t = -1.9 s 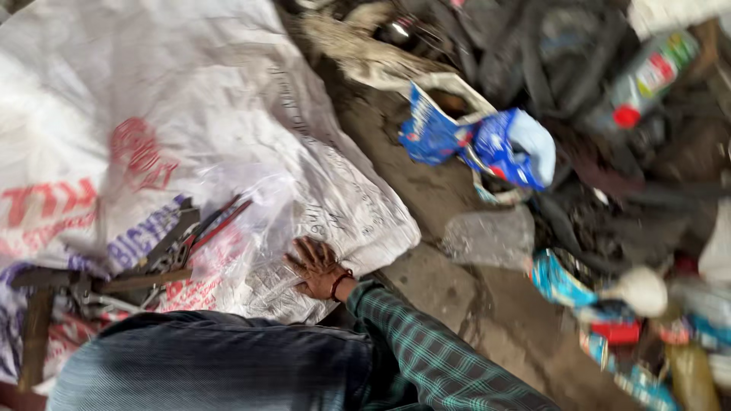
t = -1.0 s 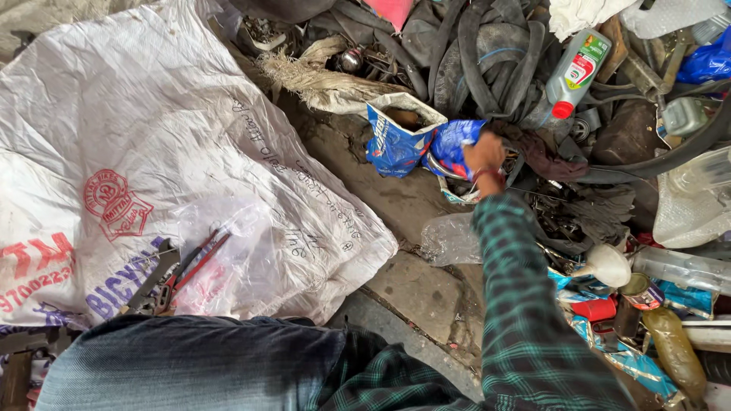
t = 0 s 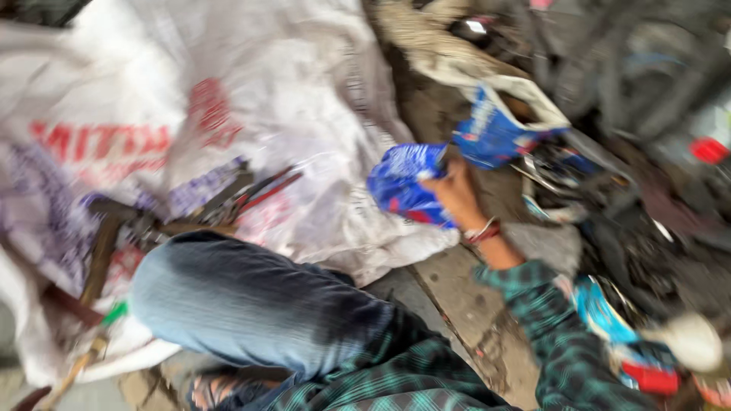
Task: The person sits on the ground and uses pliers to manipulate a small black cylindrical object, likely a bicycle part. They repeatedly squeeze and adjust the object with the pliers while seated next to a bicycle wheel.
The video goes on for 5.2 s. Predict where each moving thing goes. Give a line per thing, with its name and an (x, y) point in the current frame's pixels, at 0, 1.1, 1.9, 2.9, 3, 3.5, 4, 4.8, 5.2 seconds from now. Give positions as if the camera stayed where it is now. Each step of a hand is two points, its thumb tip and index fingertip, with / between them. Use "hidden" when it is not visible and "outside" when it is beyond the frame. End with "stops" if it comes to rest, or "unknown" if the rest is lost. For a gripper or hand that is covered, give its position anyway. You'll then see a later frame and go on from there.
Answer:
blue plastic pouch: (409, 183) outside outside outside stops
silver socket wrench: hidden (206, 279) (206, 279) (206, 279) (206, 279) (191, 266) (105, 188) outside outside
left hand: (86, 406)/(52, 375) outside/(171, 400) (241, 402)/(240, 392) outside outside outside outside outside outside
right hand: (417, 174)/(430, 158) (214, 378)/(198, 365) (231, 384)/(194, 370) (286, 308)/(281, 304) (276, 300)/(269, 298) (237, 278)/(233, 278) (66, 165)/(66, 164) outside outside

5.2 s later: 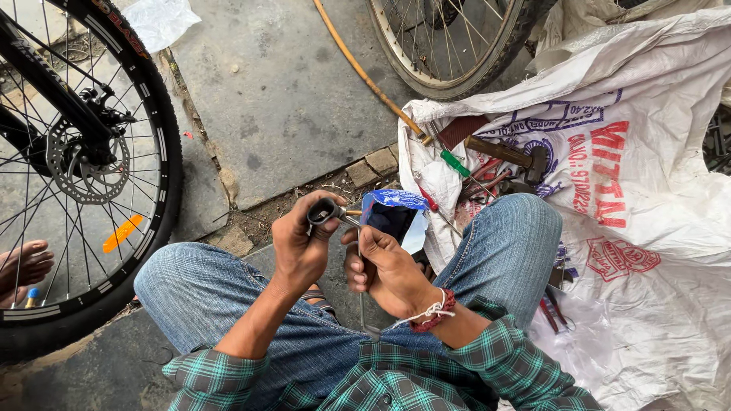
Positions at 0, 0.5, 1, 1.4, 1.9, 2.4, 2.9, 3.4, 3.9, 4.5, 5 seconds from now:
black inner tube piece with brass valve: (323, 212) (330, 212) (334, 218) (337, 228) (339, 212) (323, 206) (317, 183) (322, 182) (341, 190) (332, 191) (303, 191)
silver socket wrench: (361, 274) (346, 308) (353, 242) (371, 275) (368, 226) (364, 213) (365, 219) (363, 226) (365, 212) (365, 229) (347, 215)
left hand: (338, 214)/(334, 198) (341, 214)/(333, 201) (338, 220)/(329, 226) (340, 230)/(335, 211) (348, 219)/(339, 216) (336, 195)/(339, 200) (329, 174)/(336, 181) (330, 182)/(329, 174) (342, 201)/(337, 184) (340, 194)/(336, 172) (318, 193)/(315, 185)
right hand: (367, 231)/(348, 244) (364, 257)/(353, 276) (376, 244)/(369, 243) (362, 244)/(354, 251) (381, 227)/(368, 217) (379, 219)/(374, 212) (368, 235)/(362, 231) (364, 228)/(358, 223) (368, 221)/(364, 217) (359, 229)/(353, 222) (369, 228)/(362, 215)

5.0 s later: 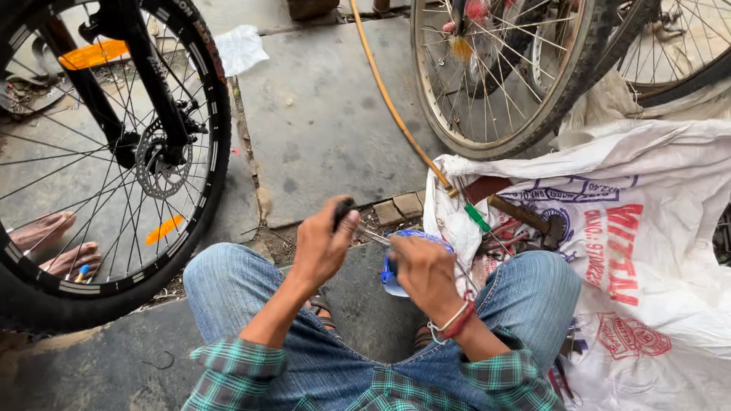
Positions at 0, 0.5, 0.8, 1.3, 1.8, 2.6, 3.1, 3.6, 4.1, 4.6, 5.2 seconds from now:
black inner tube piece with brass valve: (343, 213) (337, 228) (337, 234) (379, 240) (367, 241) (366, 242) (385, 232) (387, 220) (392, 221) (387, 222) (384, 226)
silver socket wrench: (383, 241) (382, 249) (418, 247) (403, 265) (399, 250) (402, 269) (421, 238) (435, 215) (428, 216) (431, 220) (435, 225)
left hand: (356, 217)/(353, 210) (344, 211)/(352, 212) (331, 208)/(350, 225) (393, 245)/(386, 245) (379, 242)/(376, 247) (379, 242)/(380, 238) (389, 240)/(392, 224) (395, 228)/(395, 216) (399, 230)/(398, 217) (394, 231)/(394, 216) (393, 233)/(394, 219)
right hand: (396, 256)/(391, 244) (380, 263)/(386, 265) (395, 247)/(405, 270) (395, 246)/(386, 267) (385, 255)/(383, 258) (392, 246)/(386, 249) (408, 231)/(395, 235) (415, 218)/(411, 210) (414, 213)/(409, 208) (418, 220)/(407, 221) (416, 229)/(410, 217)

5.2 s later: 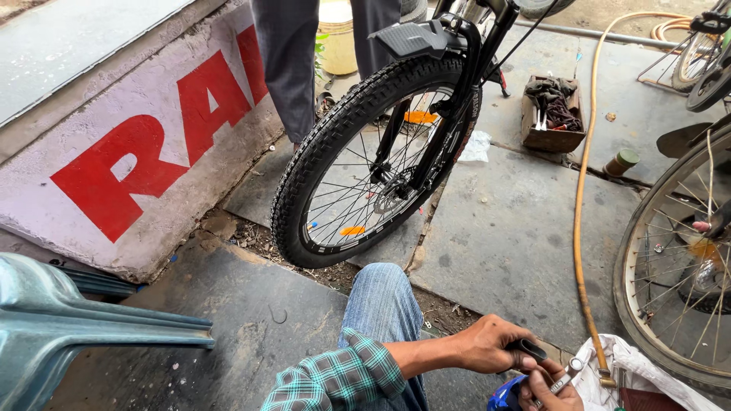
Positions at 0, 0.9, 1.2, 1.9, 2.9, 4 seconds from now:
black inner tube piece with brass valve: (525, 349) (521, 345) (523, 345) (530, 369) (521, 385) (511, 364)
silver socket wrench: (560, 384) (542, 386) (545, 387) hidden outside hidden
left hand: (533, 362)/(538, 350) (530, 358)/(536, 343) (531, 358)/(535, 343) (540, 380)/(572, 338) (531, 406)/(559, 344) (513, 382)/(519, 364)
right hand: (536, 372)/(534, 356) (538, 366)/(525, 364) (538, 367)/(530, 363) (541, 377)/(524, 371) (536, 389)/(518, 395) (526, 361)/(522, 355)

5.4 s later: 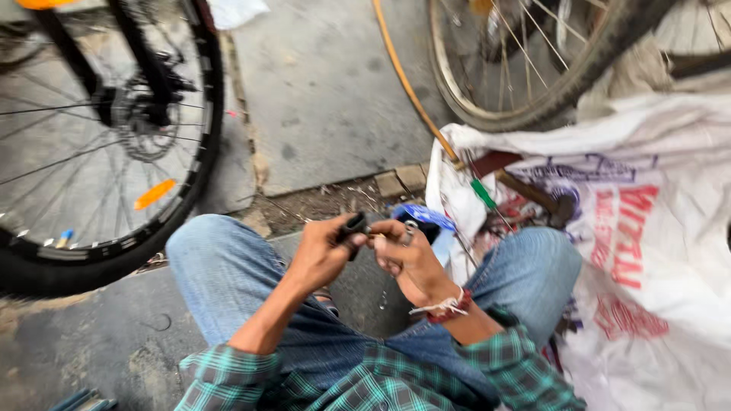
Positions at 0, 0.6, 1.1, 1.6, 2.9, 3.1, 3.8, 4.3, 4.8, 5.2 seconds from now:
black inner tube piece with brass valve: (352, 228) (351, 230) (352, 229) (352, 228) (348, 234) (351, 241) (360, 245) (343, 234) (316, 220) (320, 215)
silver socket wrench: (407, 237) (398, 256) (399, 260) (398, 258) (404, 249) (390, 264) (415, 257) (413, 256) (418, 250) (466, 261)
small metal valve washer: hidden hidden hidden hidden (364, 232) (366, 241) (375, 239) (382, 237) (396, 219) hidden
left hand: (361, 238)/(364, 226) (362, 236)/(362, 225) (362, 237)/(362, 230) (362, 237)/(361, 229) (358, 229)/(365, 224) (359, 229)/(367, 237) (365, 235)/(363, 248) (348, 219)/(348, 226) (311, 204)/(315, 202) (327, 207)/(333, 192)
right hand: (382, 238)/(376, 231) (377, 244)/(372, 231) (380, 241)/(372, 233) (379, 242)/(372, 232) (368, 251)/(369, 227) (363, 255)/(371, 228) (365, 258)/(381, 244) (374, 245)/(383, 225) (408, 223)/(392, 226) (497, 218)/(478, 223)

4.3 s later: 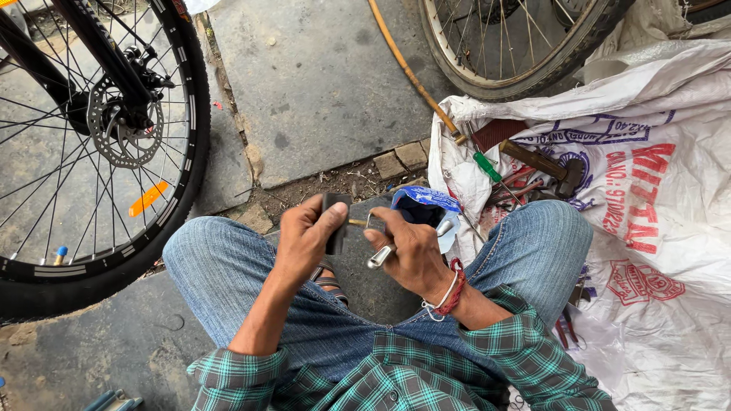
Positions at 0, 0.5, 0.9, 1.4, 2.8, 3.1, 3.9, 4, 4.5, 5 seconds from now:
black inner tube piece with brass valve: (336, 223) (307, 210) (311, 205) (332, 222) (371, 211) (377, 209) (385, 206) (384, 206) (376, 218) (368, 227)
silver socket wrench: (409, 242) (415, 235) (469, 243) (467, 239) (411, 232) (422, 226) (429, 214) (428, 214) (421, 223) (393, 256)
small metal valve washer: (376, 224) (391, 204) hidden hidden hidden hidden hidden hidden hidden hidden
left hand: (340, 207)/(341, 215) (300, 194)/(306, 192) (317, 196)/(324, 180) (326, 192)/(345, 197) (353, 216)/(355, 215) (363, 229)/(359, 213) (376, 231)/(366, 212) (376, 232)/(364, 215) (368, 246)/(357, 222) (363, 236)/(341, 229)
right hand: (368, 232)/(376, 212) (403, 208)/(388, 212) (499, 197)/(480, 203) (453, 212)/(446, 220) (379, 224)/(377, 213) (390, 216)/(390, 208) (400, 204)/(398, 201) (401, 203)/(400, 199) (394, 221)/(395, 210) (376, 235)/(371, 229)

